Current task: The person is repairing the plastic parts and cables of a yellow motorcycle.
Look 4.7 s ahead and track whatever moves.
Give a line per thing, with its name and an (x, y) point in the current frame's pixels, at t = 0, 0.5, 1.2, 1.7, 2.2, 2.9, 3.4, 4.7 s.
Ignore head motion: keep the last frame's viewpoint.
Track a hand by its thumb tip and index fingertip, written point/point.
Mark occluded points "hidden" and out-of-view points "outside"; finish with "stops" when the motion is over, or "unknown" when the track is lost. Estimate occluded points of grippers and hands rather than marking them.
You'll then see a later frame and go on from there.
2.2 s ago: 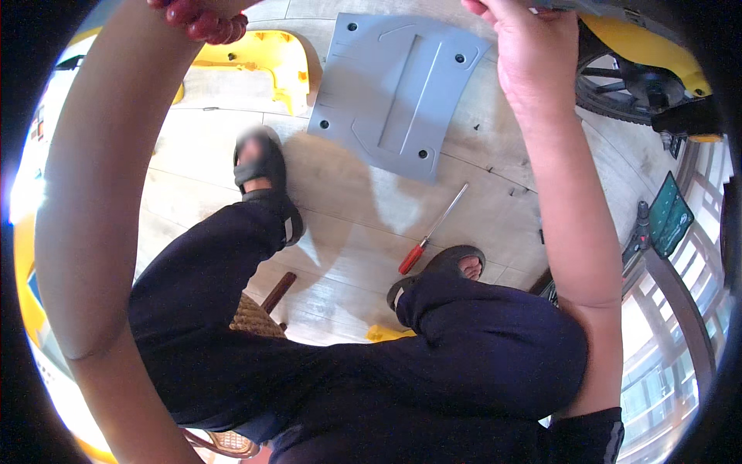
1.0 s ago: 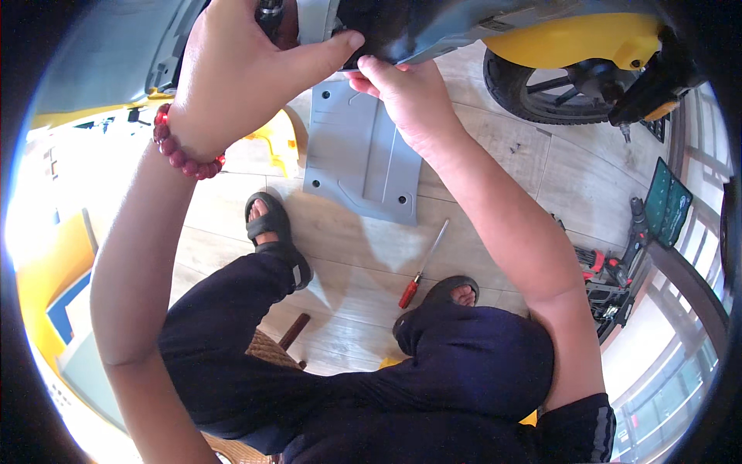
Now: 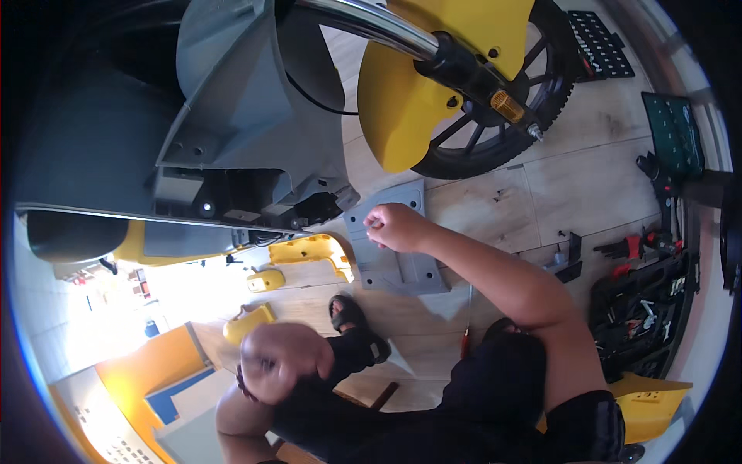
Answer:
black-handled screwdriver: (267, 365) hidden hidden (361, 364) (392, 453) outside (138, 451) (114, 326)
right hand: (369, 232)/(368, 228) (372, 242)/(370, 235) (398, 238)/(394, 230) (468, 383)/(478, 382) (452, 437)/(455, 434) outside outside (116, 337)/(120, 339)

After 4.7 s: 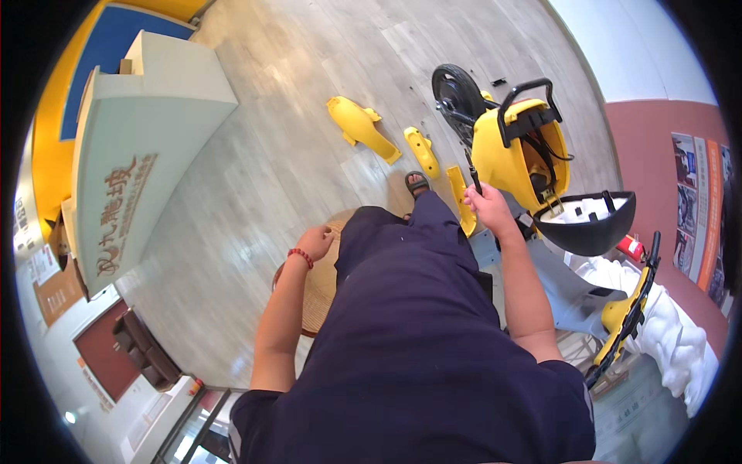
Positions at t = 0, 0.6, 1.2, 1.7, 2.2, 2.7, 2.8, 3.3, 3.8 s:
black-handled screwdriver: (474, 176) (430, 137) (380, 178) (327, 153) (281, 181) (294, 162) (302, 156) (384, 81) (358, 52)
left hand: (331, 232)/(327, 229) (275, 221)/(278, 224) (210, 144)/(214, 144) (203, 119)/(207, 121) (207, 71)/(211, 73) (233, 36)/(235, 39) (241, 27)/(244, 30) outside/(283, 4) outside
right hand: (469, 190)/(466, 196) (425, 148)/(431, 155) (368, 190)/(371, 195) (313, 161)/(314, 167) (268, 186)/(266, 188) (279, 164)/(276, 164) (285, 157)/(282, 157) (366, 78)/(365, 83) (353, 46)/(347, 46)

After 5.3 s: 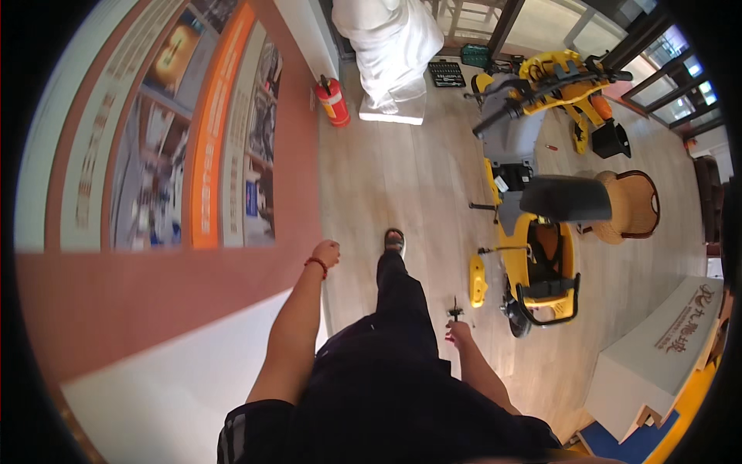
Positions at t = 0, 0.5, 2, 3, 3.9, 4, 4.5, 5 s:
black-handled screwdriver: (456, 316) (440, 198) (434, 104) (412, 110) (554, 23) (582, 30) (630, 85) (636, 107)
yellow motorcycle: (533, 191) (533, 191) (533, 191) (533, 191) (533, 191) (533, 191) (520, 174) (518, 170)
left hand: (337, 249)/(339, 254) (384, 167)/(387, 173) (433, 106)/(433, 108) (415, 114)/(414, 114) (554, 32)/(555, 31) (580, 37)/(581, 37) (629, 88)/(631, 93) (632, 105)/(633, 112)
right hand: (448, 322)/(446, 326) (431, 205)/(427, 213) (393, 158)/(393, 164) (401, 168)/(400, 174) (484, 157)/(500, 164) (482, 147)/(499, 155) (478, 142)/(484, 151) (476, 129)/(478, 136)

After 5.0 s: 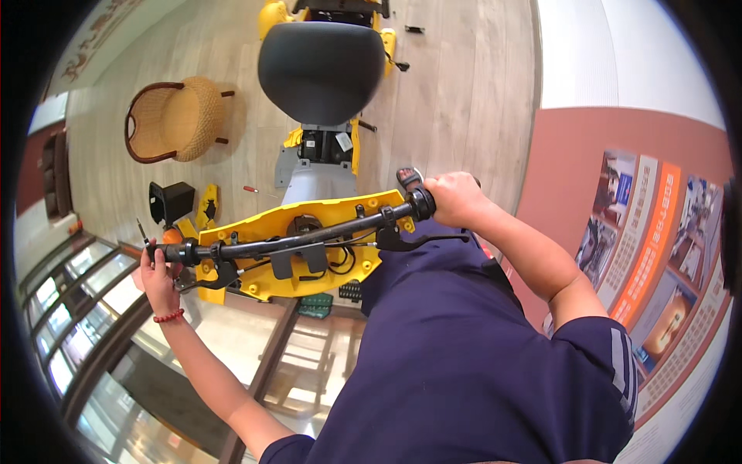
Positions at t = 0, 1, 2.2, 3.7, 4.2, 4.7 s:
black-handled screwdriver: (150, 247) (143, 204) (131, 204) hidden (261, 315) (288, 306)
yellow motorcycle: (322, 162) (323, 161) (322, 160) (340, 171) (362, 132) (313, 212)
left hand: (157, 249)/(155, 238) (149, 203)/(151, 194) (138, 203)/(139, 196) (133, 218)/(138, 211) (264, 314)/(265, 310) (292, 309)/(293, 305)
right hand: (439, 205)/(435, 196) (440, 209)/(436, 199) (432, 199)/(429, 190) (464, 204)/(464, 192) (494, 197)/(492, 174) (308, 320)/(302, 306)

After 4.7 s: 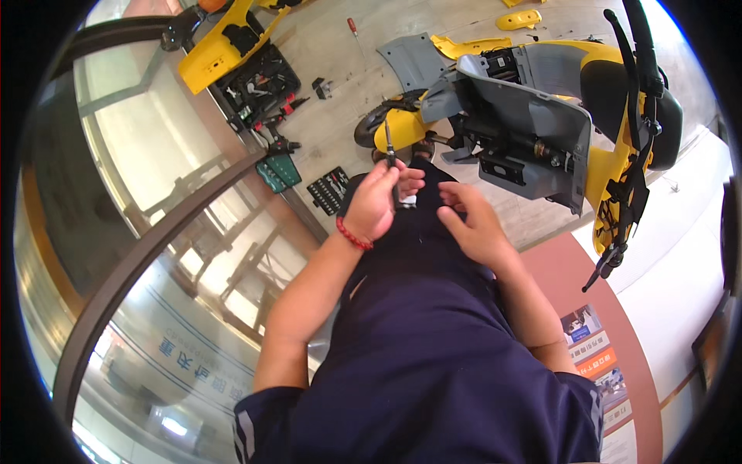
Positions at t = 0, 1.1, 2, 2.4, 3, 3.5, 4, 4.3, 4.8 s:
black-handled screwdriver: (392, 160) (398, 206) (471, 205) (493, 202) (511, 191) stops
left hand: (393, 169)/(402, 167) (316, 146)/(318, 147) (481, 191)/(480, 192) (505, 198)/(502, 202) (514, 191)/(511, 194) (511, 191)/(505, 193) (510, 194)/(505, 196) (512, 187)/(504, 187) (512, 196)/(505, 199)
right hand: (441, 210)/(445, 186) (388, 217)/(384, 211) (461, 212)/(455, 203) (482, 208)/(478, 198) (502, 197)/(498, 189) (504, 206)/(504, 199) (507, 205)/(506, 199) (503, 192)/(498, 189) (492, 205)/(501, 204)

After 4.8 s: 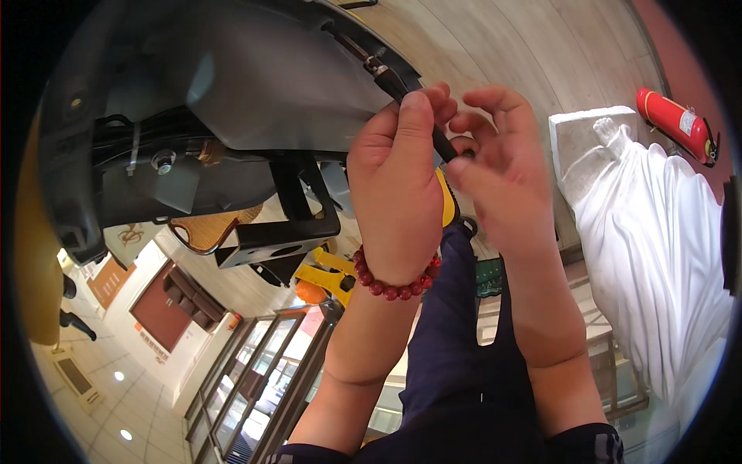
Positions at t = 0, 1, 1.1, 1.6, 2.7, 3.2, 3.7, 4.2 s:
black-handled screwdriver: (400, 93) (406, 96) (416, 89) (409, 103) (431, 95) (431, 108) (439, 104) (430, 105)
left hand: (407, 96)/(442, 94) (401, 92)/(442, 88) (404, 90)/(442, 87) (399, 100)/(430, 93) (424, 92)/(461, 85) (426, 92)/(457, 81) (411, 87)/(446, 74) (403, 90)/(440, 69)
right hand: (451, 158)/(461, 100) (474, 158)/(450, 146) (454, 163)/(466, 132) (489, 143)/(441, 168) (489, 147)/(474, 118) (499, 141)/(483, 109) (474, 162)/(479, 108) (504, 133)/(447, 153)

